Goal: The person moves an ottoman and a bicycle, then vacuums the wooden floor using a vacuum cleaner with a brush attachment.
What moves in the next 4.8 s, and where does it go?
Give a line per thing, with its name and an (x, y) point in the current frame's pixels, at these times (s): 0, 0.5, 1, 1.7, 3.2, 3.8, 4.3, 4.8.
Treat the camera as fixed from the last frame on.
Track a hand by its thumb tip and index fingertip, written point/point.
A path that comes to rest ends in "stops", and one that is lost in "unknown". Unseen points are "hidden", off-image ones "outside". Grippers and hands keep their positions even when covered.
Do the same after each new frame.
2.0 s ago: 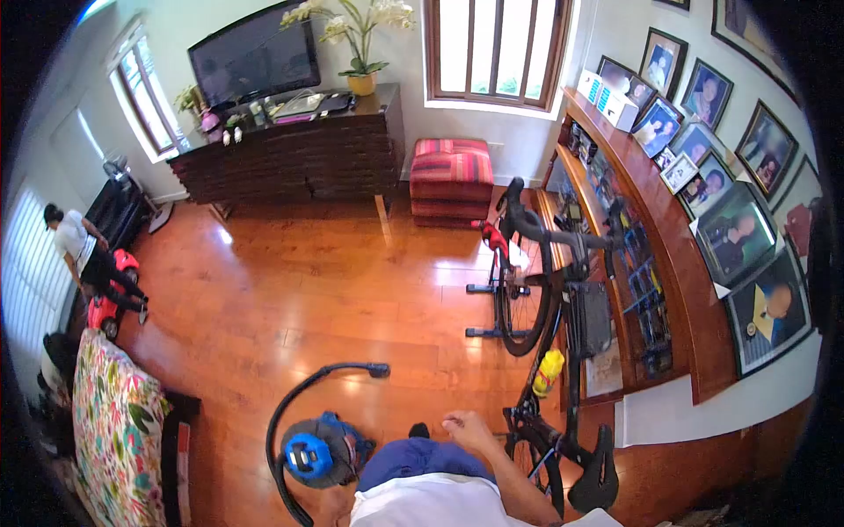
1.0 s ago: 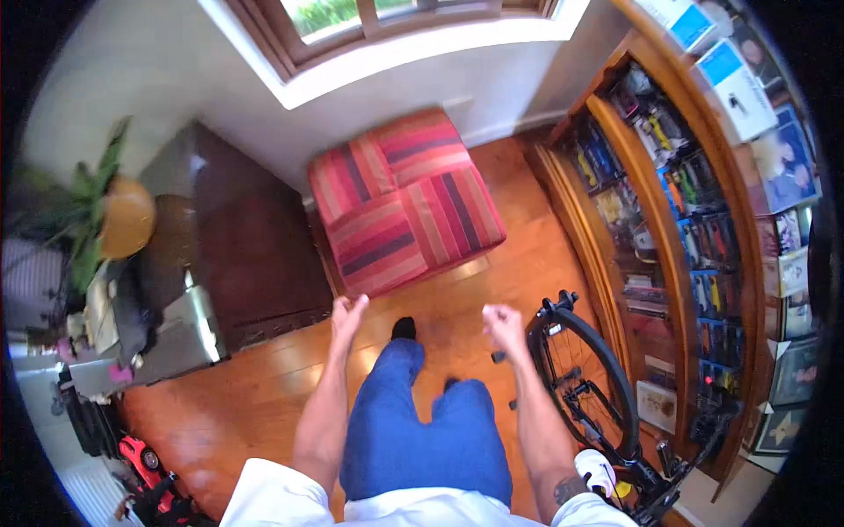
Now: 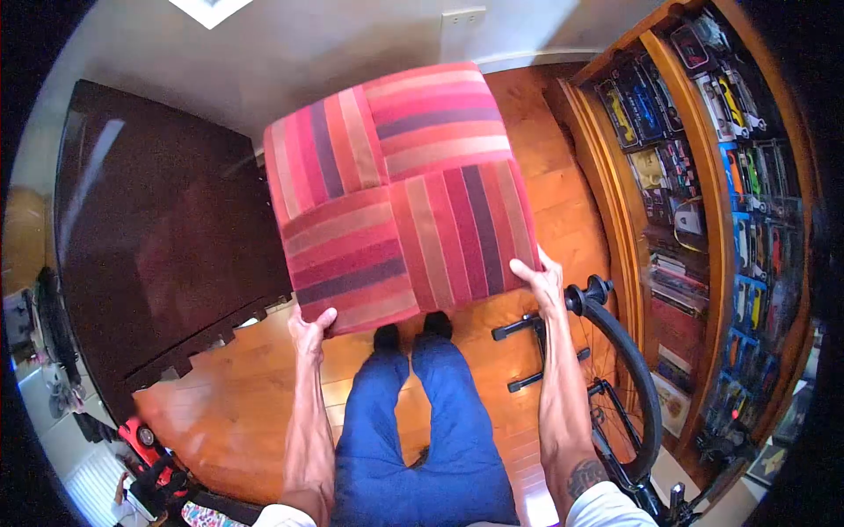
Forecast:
red striped ottoman: (400, 198) (403, 263) (408, 265) (408, 320) (225, 457) (208, 427) (227, 475) outside
left hand: (334, 310)/(318, 293) (334, 359)/(318, 337) (310, 230)/(286, 241) (299, 301)/(296, 303) (190, 445)/(194, 441) (189, 408)/(194, 409) (226, 471)/(218, 460) outside
right hand: (513, 263)/(523, 238) (501, 351)/(512, 329) (529, 233)/(510, 239) (523, 365)/(506, 362) (354, 494)/(361, 483) (284, 443)/(294, 433) (289, 490)/(296, 477) outside

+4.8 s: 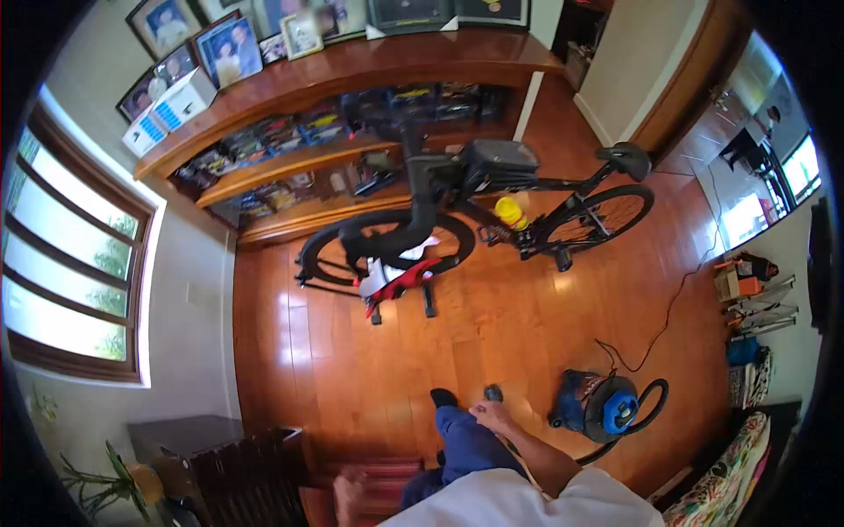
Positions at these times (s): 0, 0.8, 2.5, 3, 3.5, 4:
black road bicycle: (488, 204) (488, 204) hidden hidden (490, 252) (475, 223)
left hand: (364, 475)/(362, 476) (423, 192)/(405, 179) unknown
right hand: (467, 412)/(473, 414) (569, 238)/(571, 237) unknown

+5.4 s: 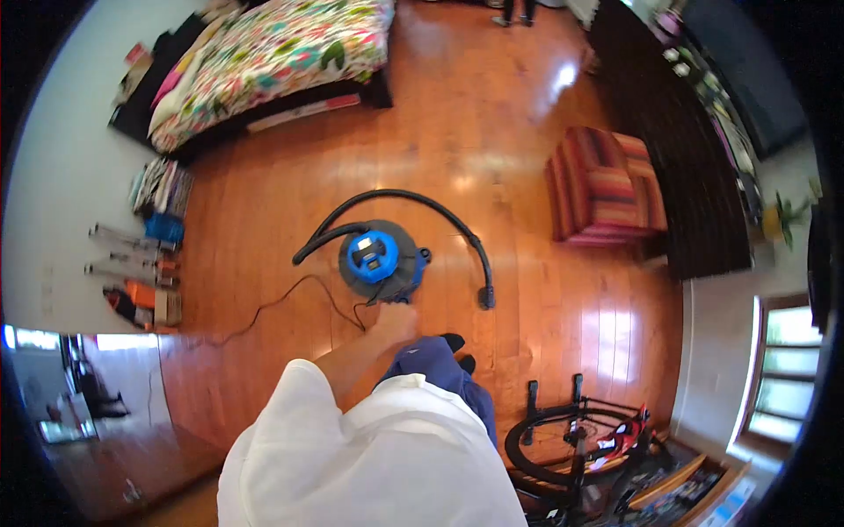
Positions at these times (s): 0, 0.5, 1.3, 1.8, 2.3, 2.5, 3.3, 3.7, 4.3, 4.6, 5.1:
blue and black vacuum cleaner: (378, 260) (378, 260) (378, 260) (378, 260) (378, 260) (378, 260) (378, 260) (373, 258) (386, 263) (394, 268) (323, 264)
left hand: (408, 325)/(405, 323) (339, 407)/(335, 406) (254, 307)/(254, 311) (245, 354)/(242, 355) (219, 332)/(219, 334) (206, 310)/(209, 309) (196, 321)/(197, 324) (217, 301)/(216, 303) (293, 294)/(290, 290) (248, 307)/(246, 308) (150, 337)/(149, 339)
right hand: (518, 452)/(517, 456) (535, 446)/(536, 451) outside (461, 520)/(471, 525) (318, 320)/(338, 320) (274, 271)/(288, 269) (299, 301)/(307, 308) (353, 258)/(372, 258) (381, 246)/(392, 245) (393, 253)/(404, 249) (307, 252)/(319, 246)

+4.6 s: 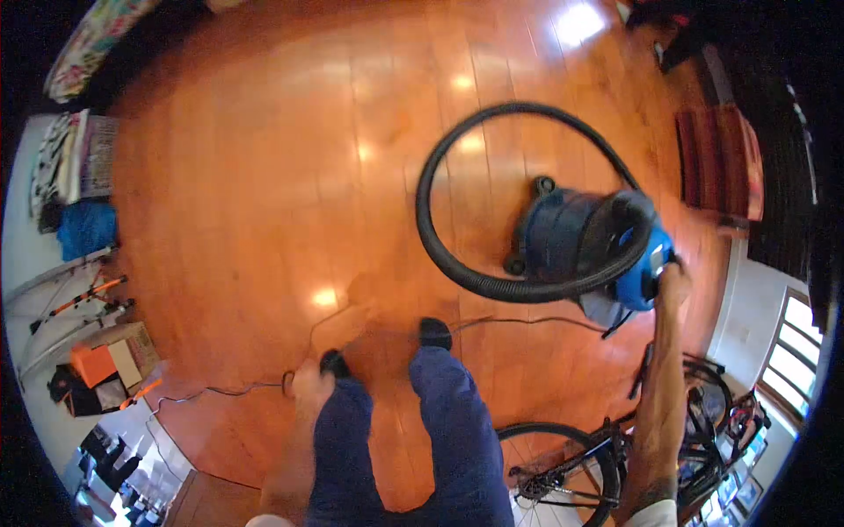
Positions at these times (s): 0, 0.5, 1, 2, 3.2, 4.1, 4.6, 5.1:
blue and black vacuum cleaner: (600, 250) (501, 260) (276, 256) (123, 341) (139, 308) (122, 317) (99, 360) (105, 439)
left hand: (324, 371)/(317, 373) (183, 521)/(183, 523) (142, 498)/(142, 501) (147, 453)/(148, 453) (111, 360)/(91, 339) (114, 365)/(91, 344) (106, 375)/(108, 356) (156, 481)/(150, 463)
right hand: (673, 263)/(675, 252) (563, 276)/(579, 255) (233, 264)/(270, 240) (99, 349)/(111, 341) (235, 185)/(244, 189) (133, 280)/(138, 271) (329, 465)/(351, 458) outside

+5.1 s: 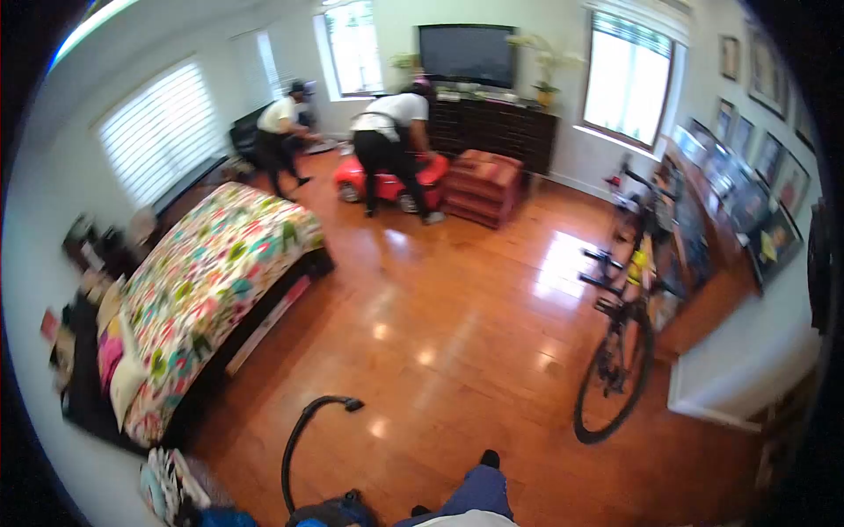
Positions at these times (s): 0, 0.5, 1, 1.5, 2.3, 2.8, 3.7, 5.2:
black road bicycle: (633, 283) (633, 283) (633, 283) (633, 283) (631, 274) (621, 271) (617, 280) (642, 277)
left hand: (376, 522)/(368, 521) (430, 428)/(426, 433) (488, 308)/(485, 312) (565, 211)/(561, 210) (639, 178)/(641, 174) stops
right hand: (543, 498)/(544, 506) (591, 425)/(591, 429) (609, 372)/(606, 380) (680, 249)/(682, 250) (645, 257)/(647, 261) (647, 249)/(647, 253) (646, 271)/(646, 275) (652, 256)/(653, 261)

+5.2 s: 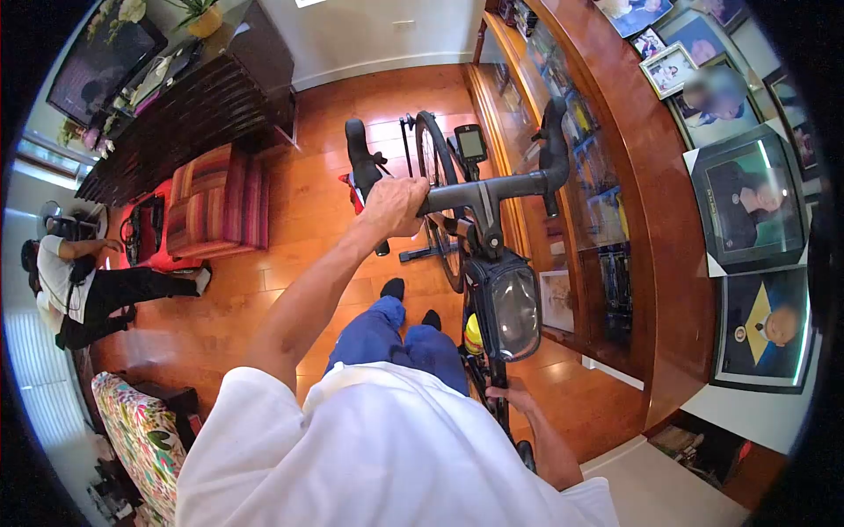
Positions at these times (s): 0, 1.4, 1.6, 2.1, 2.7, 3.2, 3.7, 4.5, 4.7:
black road bicycle: (494, 296) (465, 353) (462, 366) (464, 368) (470, 368) (429, 439) (397, 456) (381, 475) (386, 476)
left hand: (421, 214)/(417, 196) (389, 298)/(383, 288) (386, 317)/(378, 307) (393, 321)/(386, 310) (385, 342)/(376, 330) (338, 425)/(330, 421) (294, 466)/(287, 463) (294, 491)/(286, 489) (293, 490)/(285, 488)
right hand: (486, 391)/(490, 390) (477, 444)/(483, 441) (478, 446)/(486, 441) (481, 452)/(488, 453) (483, 458)/(485, 453) (488, 485)/(496, 483) (479, 487)/(485, 477) (477, 486)/(474, 465) (481, 488)/(482, 480)

